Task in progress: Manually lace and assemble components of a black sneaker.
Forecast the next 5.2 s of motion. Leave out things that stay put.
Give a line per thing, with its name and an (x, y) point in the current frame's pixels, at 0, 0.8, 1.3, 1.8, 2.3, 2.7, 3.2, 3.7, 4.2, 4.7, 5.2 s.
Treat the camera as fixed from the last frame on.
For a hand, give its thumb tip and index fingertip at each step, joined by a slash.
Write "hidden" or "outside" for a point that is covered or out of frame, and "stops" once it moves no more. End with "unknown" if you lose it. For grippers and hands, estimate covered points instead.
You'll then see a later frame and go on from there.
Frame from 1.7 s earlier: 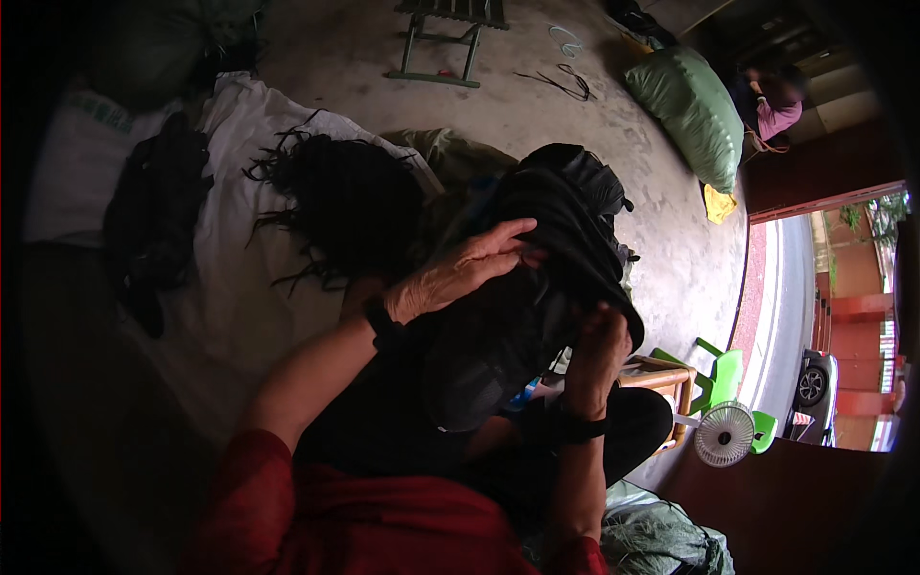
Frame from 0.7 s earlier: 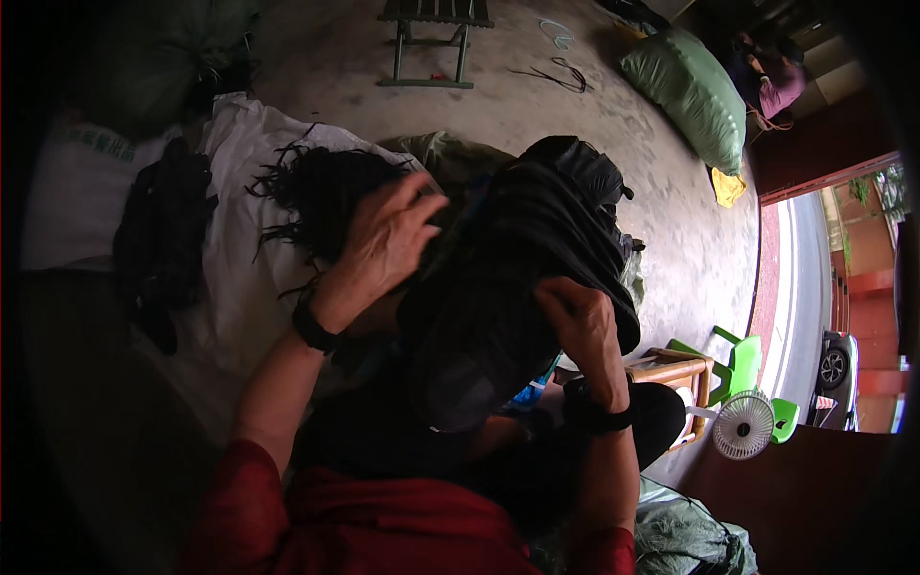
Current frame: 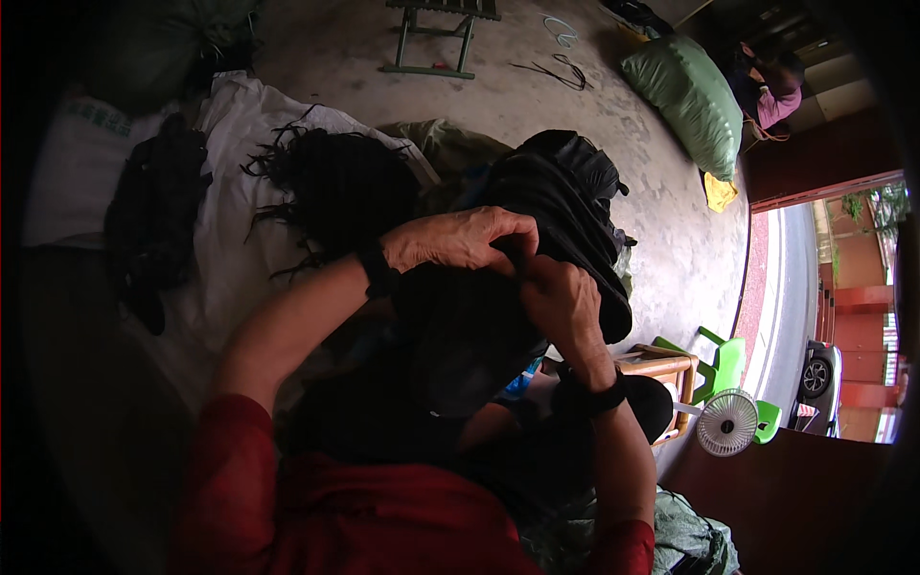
bundle of black sneaker uppers: (529, 259) (525, 255) (534, 245) (572, 255) (557, 251) (503, 239) (509, 232) (532, 248) (548, 296) (533, 285) (496, 272)
left hand: (507, 279)/(528, 254) (489, 245)/(491, 218) (506, 210)/(509, 185) (544, 237)/(541, 202) (513, 329)/(501, 291) (492, 288)/(488, 272) (470, 303)/(473, 286) (488, 271)/(483, 265) (470, 327)/(481, 305) (454, 322)/(469, 310) (385, 312)/(418, 305)
right hand: (529, 278)/(527, 270) (646, 345)/(664, 327) (469, 374)/(497, 316) (694, 296)/(681, 290) (657, 263)/(644, 279) (595, 255)/(580, 231) (634, 257)/(610, 248) (671, 232)/(642, 247) (624, 302)/(623, 283) (652, 277)/(609, 269) (582, 239)/(569, 229)

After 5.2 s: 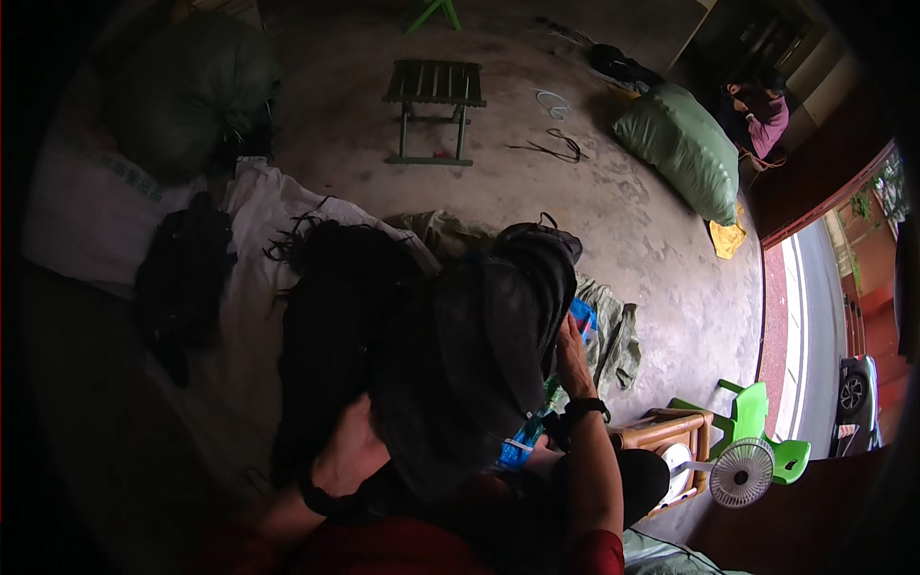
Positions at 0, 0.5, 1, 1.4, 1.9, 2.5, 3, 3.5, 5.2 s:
bundle of black sneaker uppers: (482, 352) (481, 343) (573, 365) (558, 370) (589, 394) (548, 376) (548, 404) (538, 420) (529, 401)
left hand: (378, 388)/(407, 382) (383, 374)/(411, 377) (451, 448)/(470, 421) (417, 363)/(440, 359) (552, 353)/(549, 279) (527, 432)/(560, 417) (525, 455)/(550, 411) (508, 444)/(484, 423) (501, 369)/(515, 351)
right hand: (566, 314)/(559, 305) (570, 289)/(553, 274) (718, 361)/(683, 331) (580, 401)/(584, 373) (477, 433)/(504, 408) (600, 335)/(597, 307) (559, 455)/(566, 426) (538, 479)/(550, 455) (504, 449)/(534, 392)

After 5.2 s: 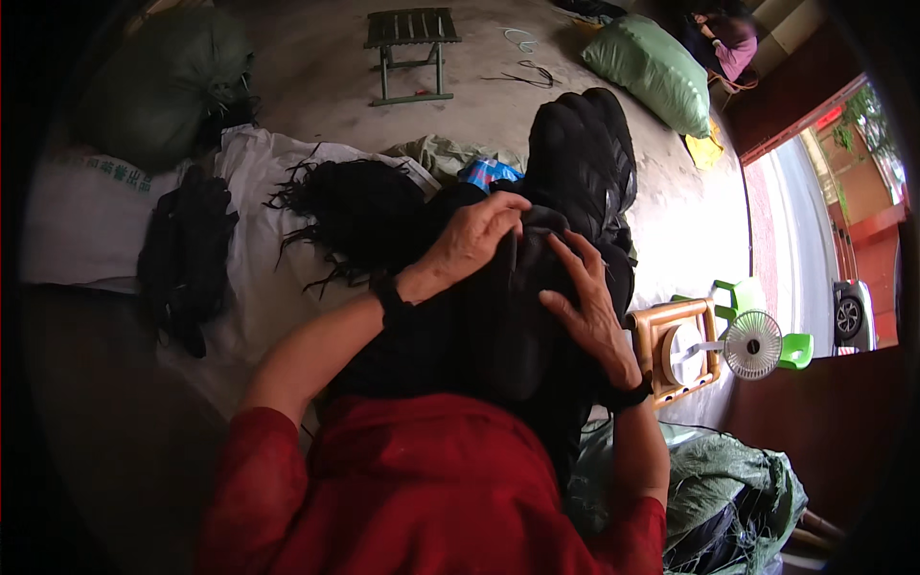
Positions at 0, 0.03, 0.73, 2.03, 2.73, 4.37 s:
left hand: (521, 219)/(529, 206) (525, 220)/(533, 210) (521, 192)/(528, 216) (529, 280)/(532, 229) (593, 360)/(616, 341) (182, 229)/(195, 219)
right hand: (536, 297)/(553, 238) (532, 301)/(552, 239) (516, 294)/(550, 228) (548, 479)/(543, 477) (658, 354)/(632, 339) (780, 404)/(774, 395)

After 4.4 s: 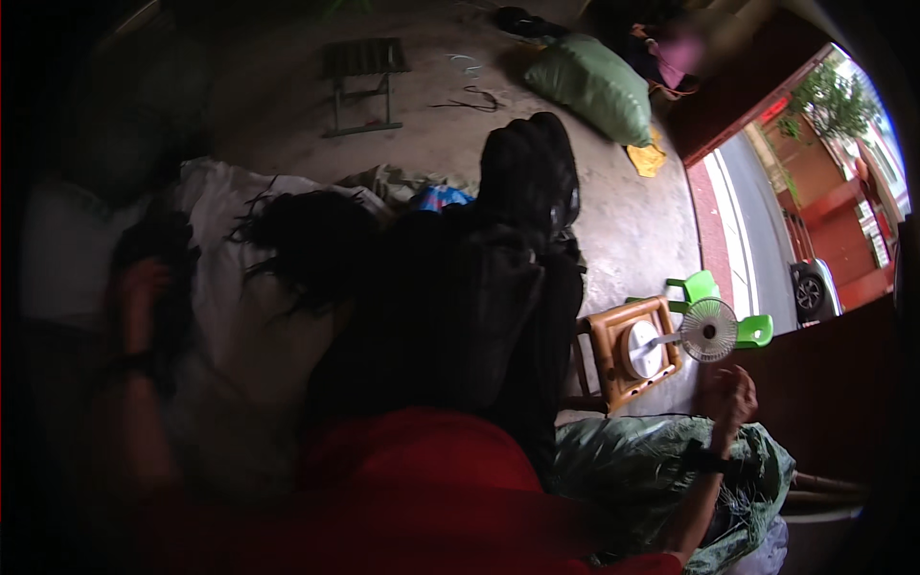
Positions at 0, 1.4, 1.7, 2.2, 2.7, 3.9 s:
black shoelace: hidden (435, 524) (432, 525) (431, 519) (434, 508) (428, 501)
left hand: (144, 271)/(156, 260) (473, 345)/(477, 327) (473, 343)/(476, 325) (472, 338)/(474, 330) (462, 343)/(471, 332) (467, 342)/(479, 335)
right hand: (741, 373)/(735, 367) (502, 345)/(506, 344) (493, 339)/(491, 342) (483, 340)/(490, 346) (489, 346)/(493, 343) (491, 348)/(492, 345)

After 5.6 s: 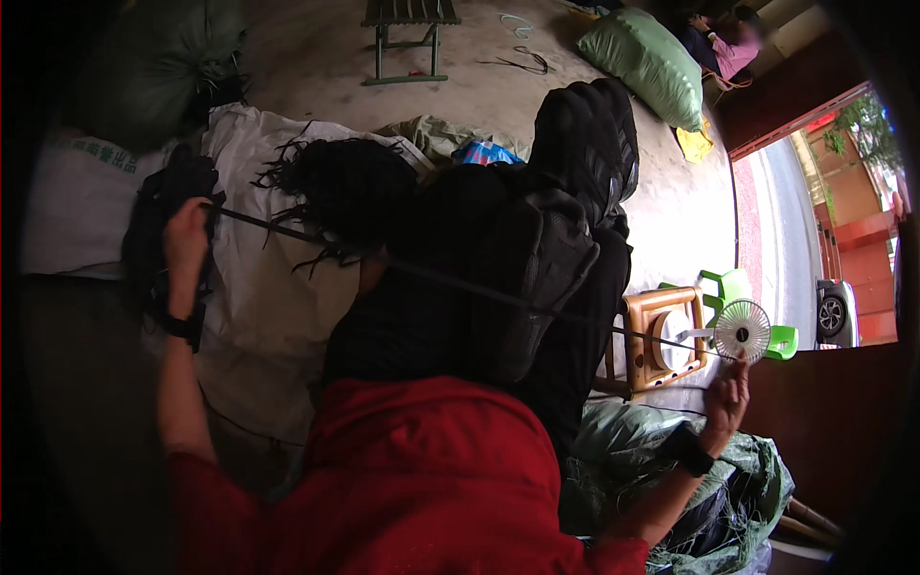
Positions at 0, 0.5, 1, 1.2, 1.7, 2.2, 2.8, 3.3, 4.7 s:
black shoelace: (496, 296) (556, 315) (533, 318) (498, 302) (539, 318) (522, 312) (514, 307) (520, 305) (548, 309)
left hand: (201, 208)/(205, 197) (75, 233)/(79, 213) (65, 259)/(63, 244) (84, 214)/(83, 200) (259, 165)/(267, 159) (492, 292)/(484, 282) (481, 289)/(477, 286) (491, 298)/(486, 296) (510, 313)/(503, 313)
right hand: (747, 371)/(745, 351) (804, 450)/(805, 439) (828, 443)/(832, 432) (833, 495)/(836, 484) (732, 369)/(741, 349) (562, 327)/(561, 325) (551, 319)/(555, 319) (555, 325)/(555, 322) (564, 326)/(562, 320)

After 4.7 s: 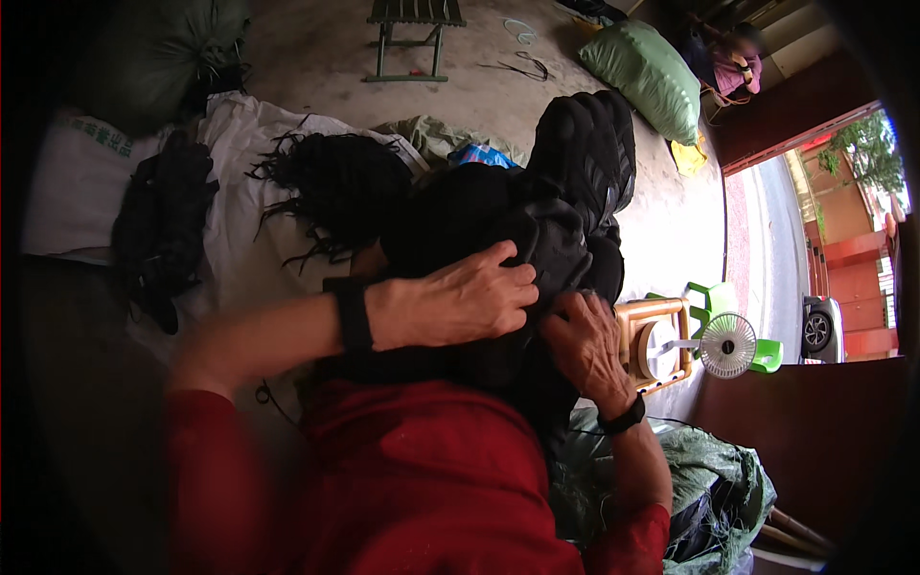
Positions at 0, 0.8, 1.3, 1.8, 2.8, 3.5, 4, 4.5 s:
bundle of black sneaker uppers: (558, 223) (560, 228) (555, 226) (573, 235) (548, 223) stops
black shoelace: (538, 313) (536, 313) (537, 310) (655, 329) (544, 291) (679, 343) (545, 323) (570, 303)
left hand: (501, 316)/(494, 316) (509, 311)/(510, 310) (511, 314)/(506, 316) (505, 310)/(502, 308) (547, 282)/(541, 285) (502, 344)/(561, 277) (503, 324)/(513, 322) (528, 358)/(549, 337)
right hand: (553, 330)/(551, 325) (543, 331)/(545, 328) (547, 319)/(548, 321) (755, 333)/(758, 324) (549, 301)/(534, 292) (856, 383)/(863, 373) (580, 318)/(570, 334) (594, 282)/(579, 288)

